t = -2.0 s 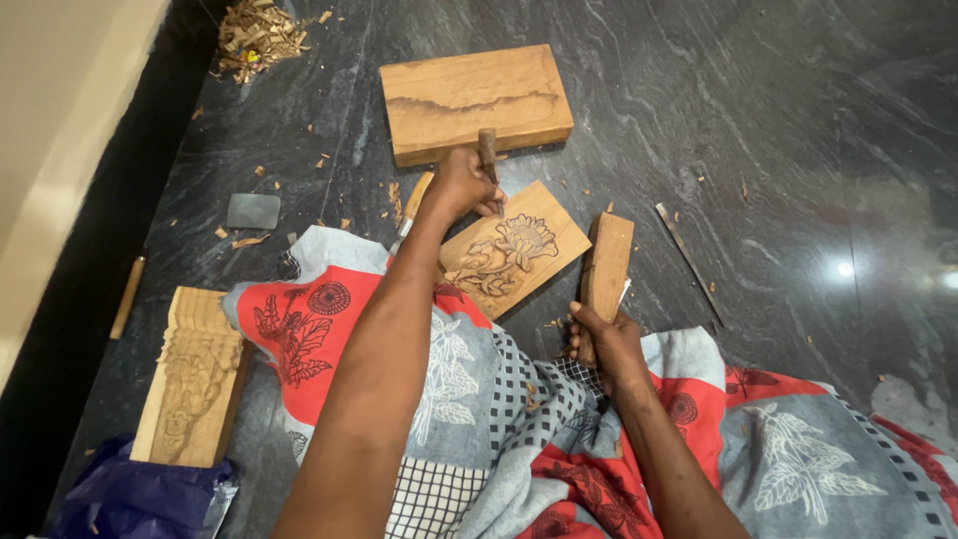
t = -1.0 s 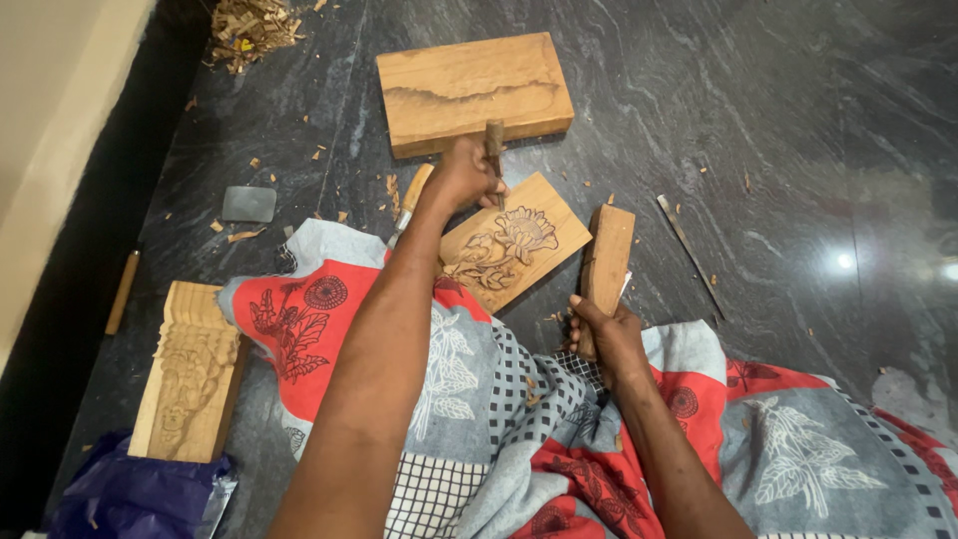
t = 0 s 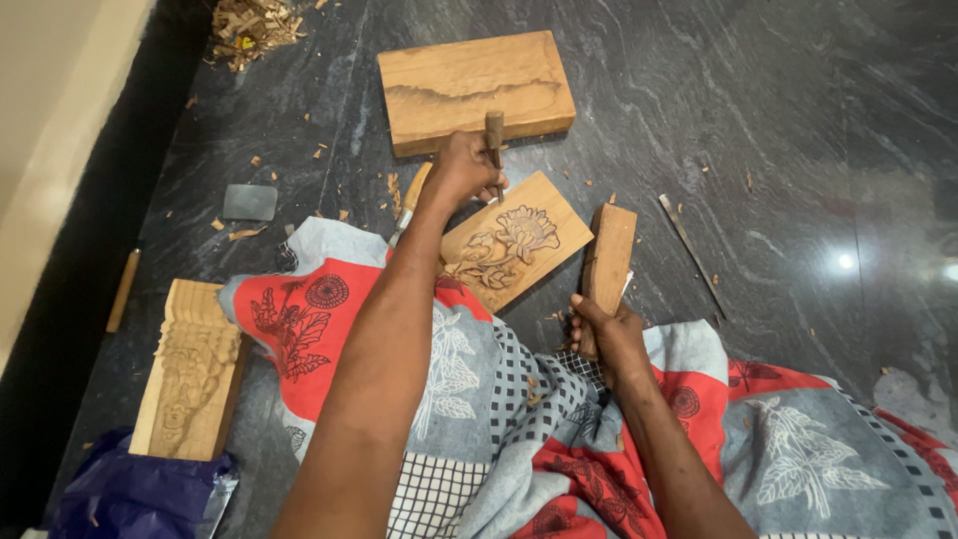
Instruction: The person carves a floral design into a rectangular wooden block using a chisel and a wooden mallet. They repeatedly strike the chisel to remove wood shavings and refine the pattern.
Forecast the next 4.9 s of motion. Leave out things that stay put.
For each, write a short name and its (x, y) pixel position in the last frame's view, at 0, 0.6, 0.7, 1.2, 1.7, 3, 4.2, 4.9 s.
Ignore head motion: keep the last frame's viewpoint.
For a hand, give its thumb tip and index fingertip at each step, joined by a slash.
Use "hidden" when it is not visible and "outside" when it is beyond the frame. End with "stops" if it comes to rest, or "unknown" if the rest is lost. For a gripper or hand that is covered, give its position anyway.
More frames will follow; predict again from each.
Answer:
chisel with dark wooden handle: (495, 153) (498, 159) (499, 160) (493, 153) (493, 163) (487, 153) (499, 165) (515, 186)
left hand: (501, 176)/(498, 167) (502, 173)/(503, 159) (502, 172)/(504, 160) (494, 165)/(497, 150) (499, 179)/(492, 164) (495, 171)/(495, 168) (505, 186)/(505, 178) (506, 194)/(518, 186)

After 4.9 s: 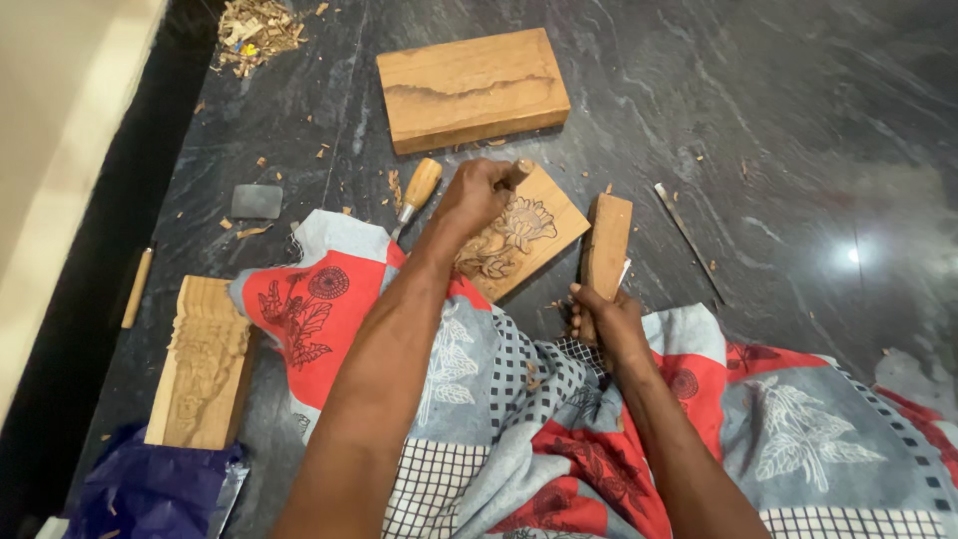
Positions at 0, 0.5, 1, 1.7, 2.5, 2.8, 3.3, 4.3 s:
chisel with dark wooden handle: (512, 181) (520, 199) (475, 174) (487, 177) (460, 170) (474, 172) (480, 174) (468, 154)
wooden block mallet: (603, 258) (597, 210) (612, 221) (605, 222) (633, 219) (636, 214) (627, 217) (623, 207)
left hand: (503, 189)/(516, 181) (506, 203)/(529, 198) (491, 188)/(489, 185) (498, 189)/(497, 182) (473, 179)/(468, 173) (486, 187)/(483, 186) (492, 189)/(488, 186) (484, 171)/(482, 170)
right hand: (576, 289)/(581, 294) (568, 272)/(614, 248) (586, 281)/(625, 266) (581, 283)/(625, 262) (599, 274)/(636, 272) (601, 273)/(640, 269) (597, 277)/(637, 265) (599, 265)/(630, 261)

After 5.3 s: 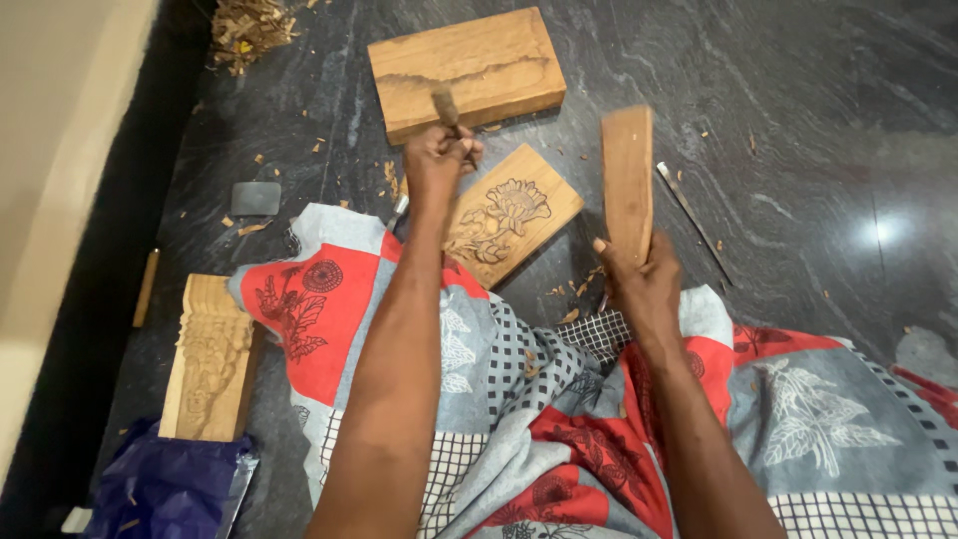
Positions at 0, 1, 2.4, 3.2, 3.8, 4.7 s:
chisel with dark wooden handle: (457, 126) (447, 150) (439, 182) (443, 183) (446, 181) (452, 179)
wooden block mallet: (629, 190) (605, 237) (621, 196) (654, 99) (408, 79) (513, 51)
left hand: (469, 142)/(471, 137) (447, 140)/(444, 137) (446, 178)/(442, 174) (452, 178)/(446, 173) (457, 183)/(451, 175) (459, 178)/(455, 173)
right hand: (603, 247)/(621, 248) (585, 262)/(590, 272) (585, 248)/(602, 244) (569, 191)/(629, 136) (494, 102)/(495, 68) (572, 126)/(609, 79)

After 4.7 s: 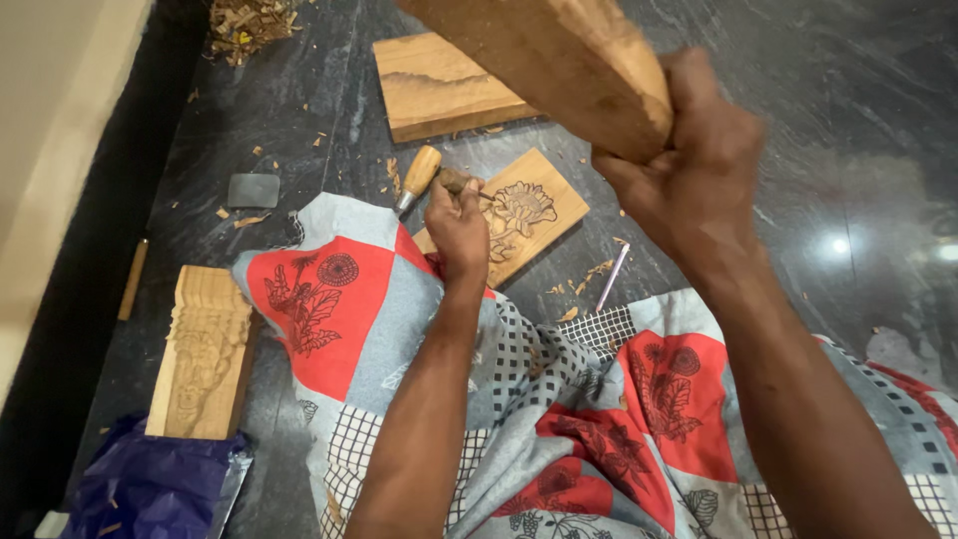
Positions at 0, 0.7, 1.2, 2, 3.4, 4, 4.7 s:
chisel with dark wooden handle: (465, 186) (474, 190) (474, 189) (473, 193) (490, 203) (495, 132) (516, 144)
wooden block mallet: (557, 63) (642, 68) (469, 60) (655, 109) (511, 161) (626, 269) (623, 274)
left hand: (472, 185)/(469, 180) (485, 187)/(479, 189) (488, 191)/(486, 188) (485, 191)/(480, 185) (503, 209)/(503, 208) (506, 126)/(497, 120) (526, 162)/(513, 135)
right hand: (605, 136)/(648, 93) (643, 124)/(706, 46) (552, 142)/(579, 94) (664, 184)/(716, 172) (595, 186)/(599, 166) (604, 319)/(614, 317) (598, 318)/(608, 316)

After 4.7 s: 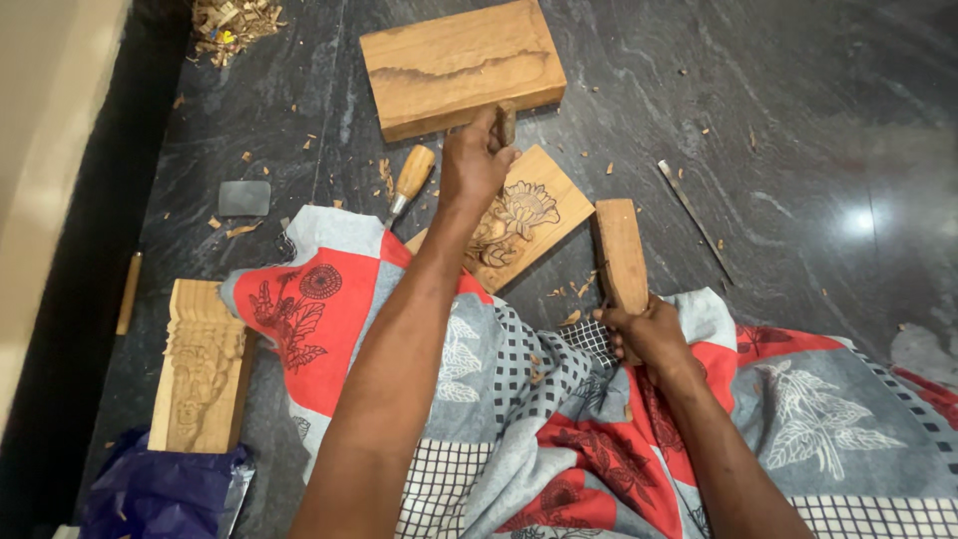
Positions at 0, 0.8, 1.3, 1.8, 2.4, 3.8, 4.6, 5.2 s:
chisel with dark wooden handle: (506, 133) (512, 139) (500, 140) (499, 147) (523, 150) (501, 152) (490, 151) (523, 157)
wooden block mallet: (624, 266) (706, 127) (788, 124) (774, 131) (760, 110) (707, 142) (670, 92) (719, 83)
left hand: (517, 152)/(502, 123) (521, 154)/(505, 134) (508, 141)/(500, 129) (511, 153)/(499, 138) (530, 166)/(522, 144) (508, 158)/(502, 146) (500, 156)/(493, 138) (527, 173)/(520, 158)
right hand: (599, 313)/(609, 311) (655, 219)/(700, 188) (687, 205)/(745, 169) (679, 217)/(734, 185) (673, 184)/(735, 144) (671, 229)/(716, 208) (665, 180)/(706, 148) (666, 130)/(716, 94)

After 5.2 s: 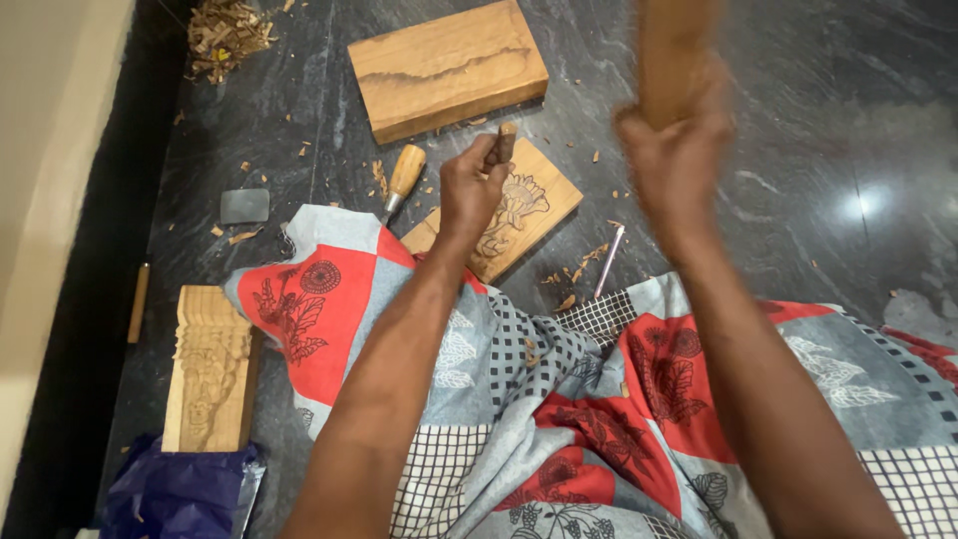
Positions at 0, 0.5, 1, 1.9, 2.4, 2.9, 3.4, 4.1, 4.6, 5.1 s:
chisel with dark wooden handle: (504, 150) (478, 151) (501, 151) (491, 152) (495, 151) (511, 155) (437, 142) (447, 158) (465, 160) (474, 163)
wooden block mallet: (674, 60) (636, 90) (689, 69) (661, 112) (670, 99) (584, 104) (607, 254) stops
left hand: (509, 165)/(501, 151) (488, 157)/(484, 145) (506, 166)/(500, 147) (498, 158)/(492, 152) (503, 159)/(497, 152) (511, 171)/(506, 157) (444, 136)/(435, 138) (451, 158)/(443, 151) (469, 164)/(464, 160) (487, 174)/(476, 165)
right hand: (630, 110)/(671, 70) (646, 174)/(685, 141) (643, 131)/(692, 97) (653, 198)/(695, 175) (660, 182)/(704, 155) (596, 193)/(618, 165) (585, 305)/(595, 303) stops

